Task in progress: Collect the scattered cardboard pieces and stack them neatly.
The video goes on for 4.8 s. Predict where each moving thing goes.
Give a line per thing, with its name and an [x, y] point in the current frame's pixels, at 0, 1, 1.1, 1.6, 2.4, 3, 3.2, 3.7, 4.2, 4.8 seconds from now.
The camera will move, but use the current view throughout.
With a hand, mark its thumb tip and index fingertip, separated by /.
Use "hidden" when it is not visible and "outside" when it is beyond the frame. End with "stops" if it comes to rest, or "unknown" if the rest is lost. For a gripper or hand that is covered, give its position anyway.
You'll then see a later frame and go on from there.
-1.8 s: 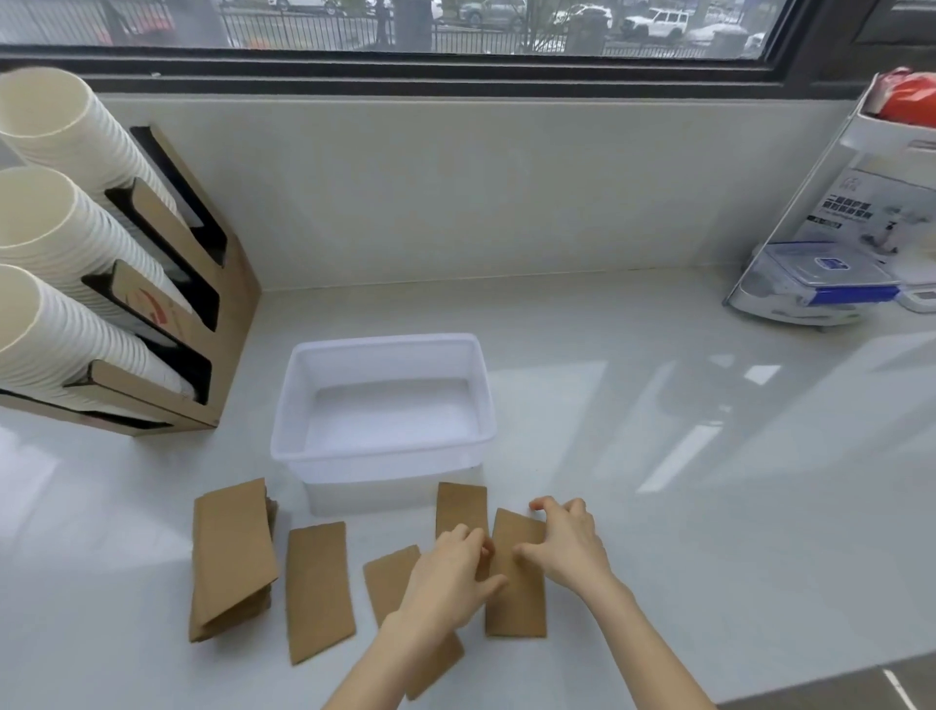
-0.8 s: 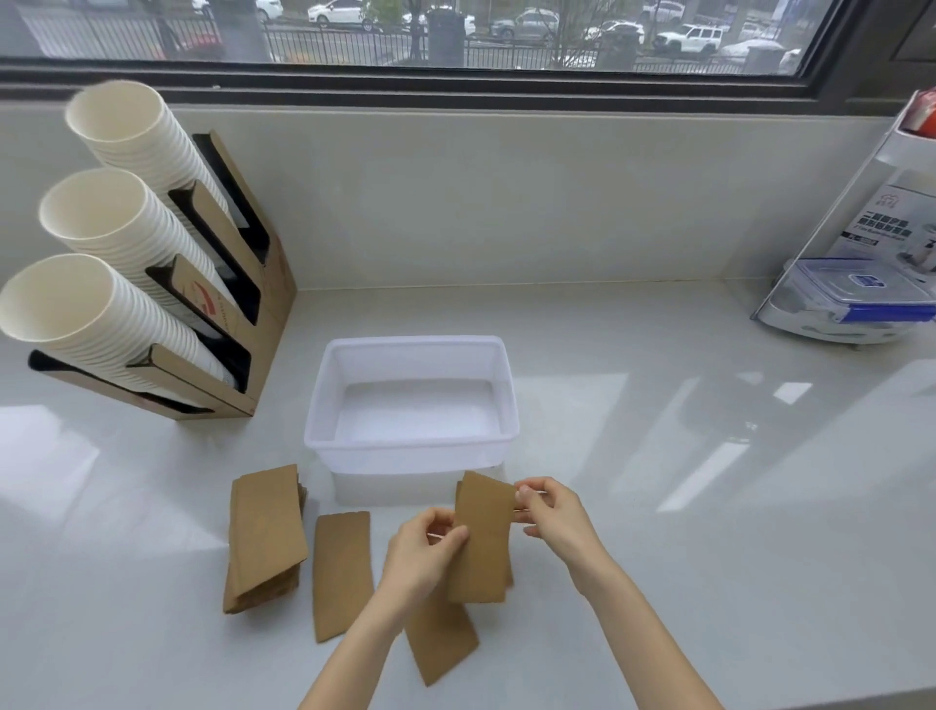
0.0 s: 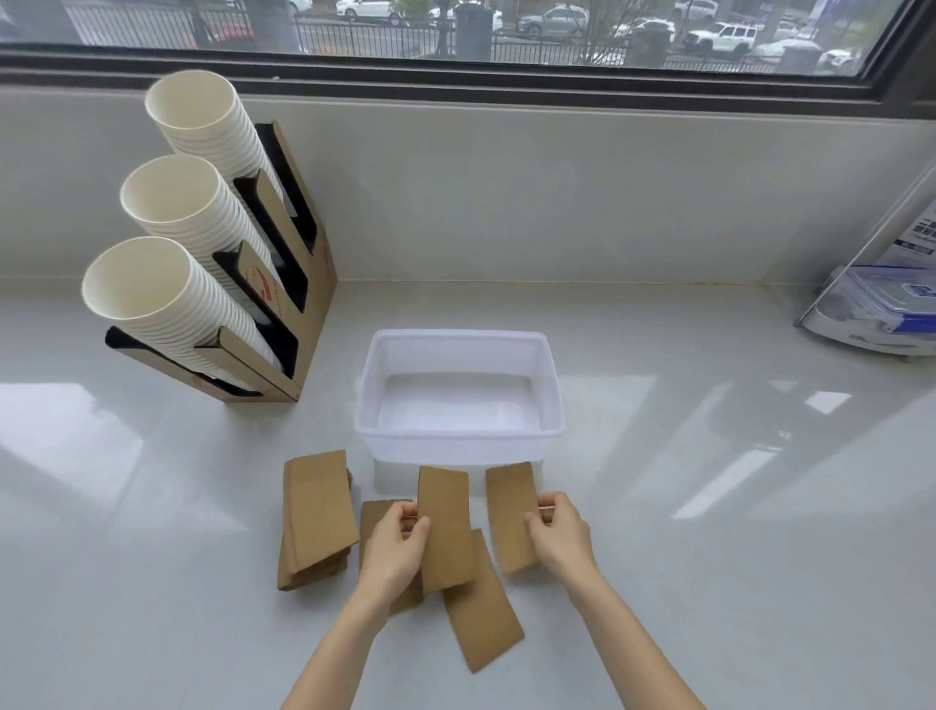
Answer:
brown cardboard piece: [512, 517] [431, 527] [430, 528] [424, 526] hidden hidden hidden hidden hidden hidden
brown cardboard piece: [481, 605] [481, 605] [481, 605] [497, 536] [399, 515] [309, 510] [313, 509] [365, 498] hidden hidden
brown cardboard piece: [377, 533] [377, 533] [377, 533] [377, 533] [377, 533] [377, 533] [374, 562] [424, 488] [413, 507] [454, 531]
left hand: [425, 513]/[427, 512] [415, 515]/[414, 505] [414, 514]/[414, 504] [409, 512]/[408, 501] [388, 495]/[392, 486] [304, 495]/[306, 481] [308, 491]/[308, 478] [359, 481]/[364, 469] [418, 495]/[418, 486] [448, 531]/[461, 506]
right hand: [533, 510]/[536, 501] [450, 563]/[495, 523] [449, 565]/[492, 526] [517, 503]/[515, 490] [460, 481]/[445, 491] [378, 558]/[422, 526] [419, 537]/[423, 534] [461, 486]/[449, 497] [448, 505]/[446, 512] [491, 521]/[477, 504]

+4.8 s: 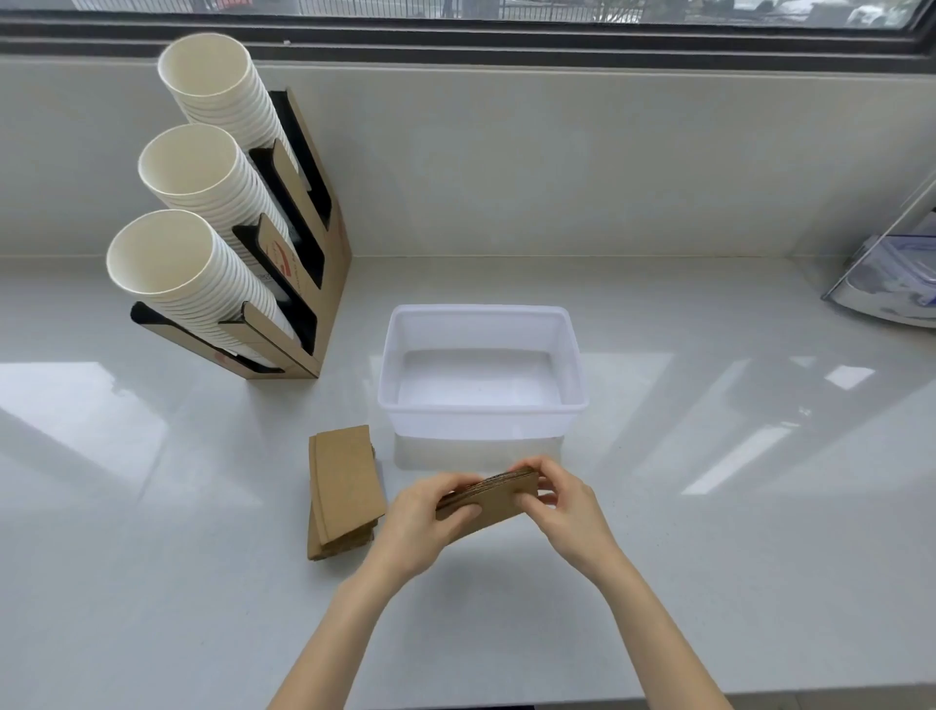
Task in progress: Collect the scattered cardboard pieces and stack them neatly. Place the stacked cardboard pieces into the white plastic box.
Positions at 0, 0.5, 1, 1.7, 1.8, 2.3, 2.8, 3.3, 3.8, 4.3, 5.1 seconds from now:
brown cardboard piece: [490, 502] [492, 506] [495, 502] [432, 434] [385, 426] [279, 441] [272, 440] hidden hidden hidden hidden
stack of brown cardboard pieces: [345, 489] [345, 489] [345, 489] [345, 489] [345, 489] [345, 489] [345, 489] [342, 481] [343, 479] [331, 485] [439, 485]
left hand: [475, 503]/[488, 479] [462, 524]/[448, 472] [451, 517]/[462, 503] [428, 466]/[426, 441] [409, 457]/[401, 441] [318, 474]/[313, 483] [314, 486]/[306, 493] [320, 488]/[303, 490] [332, 483]/[345, 502] [342, 491]/[315, 495] [430, 523]/[417, 456]
right hand: [517, 494]/[505, 477] [528, 521]/[519, 476] [545, 520]/[521, 492] [497, 420]/[496, 390] [471, 406]/[468, 378] [355, 409]/[337, 386] [336, 439]/[322, 401] [352, 464]/[374, 449] [355, 471]/[363, 475] [348, 485]/[345, 477] [454, 513]/[459, 406]

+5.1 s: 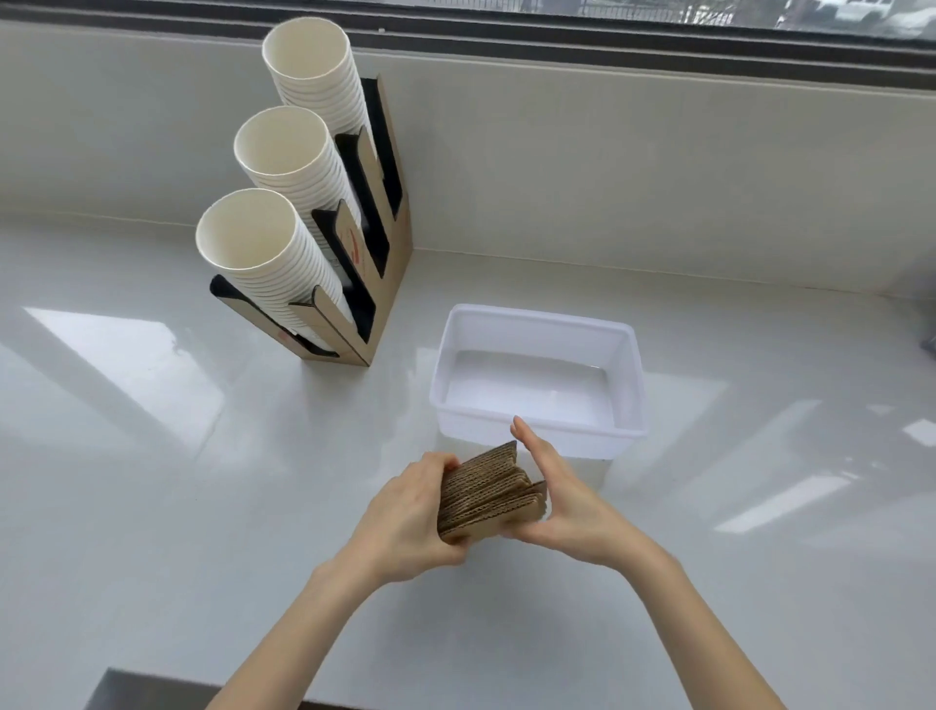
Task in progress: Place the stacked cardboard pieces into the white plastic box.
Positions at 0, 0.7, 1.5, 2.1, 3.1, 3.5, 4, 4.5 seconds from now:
stack of brown cardboard pieces: [487, 496] [524, 510] [523, 508] [526, 498] [556, 438] [572, 325] [554, 334] [535, 364]
left hand: [473, 534]/[466, 461] [501, 553]/[482, 445] [499, 546]/[493, 473] [494, 539]/[486, 457] [521, 481]/[494, 419] [553, 357]/[520, 324] [540, 356]/[525, 379] [536, 389]/[520, 409]
right hand: [500, 527]/[515, 417] [542, 553]/[562, 460] [542, 552]/[576, 464] [541, 542]/[568, 459] [587, 454]/[591, 396] [592, 316]/[612, 285] [561, 323]/[574, 312] [535, 354]/[545, 353]

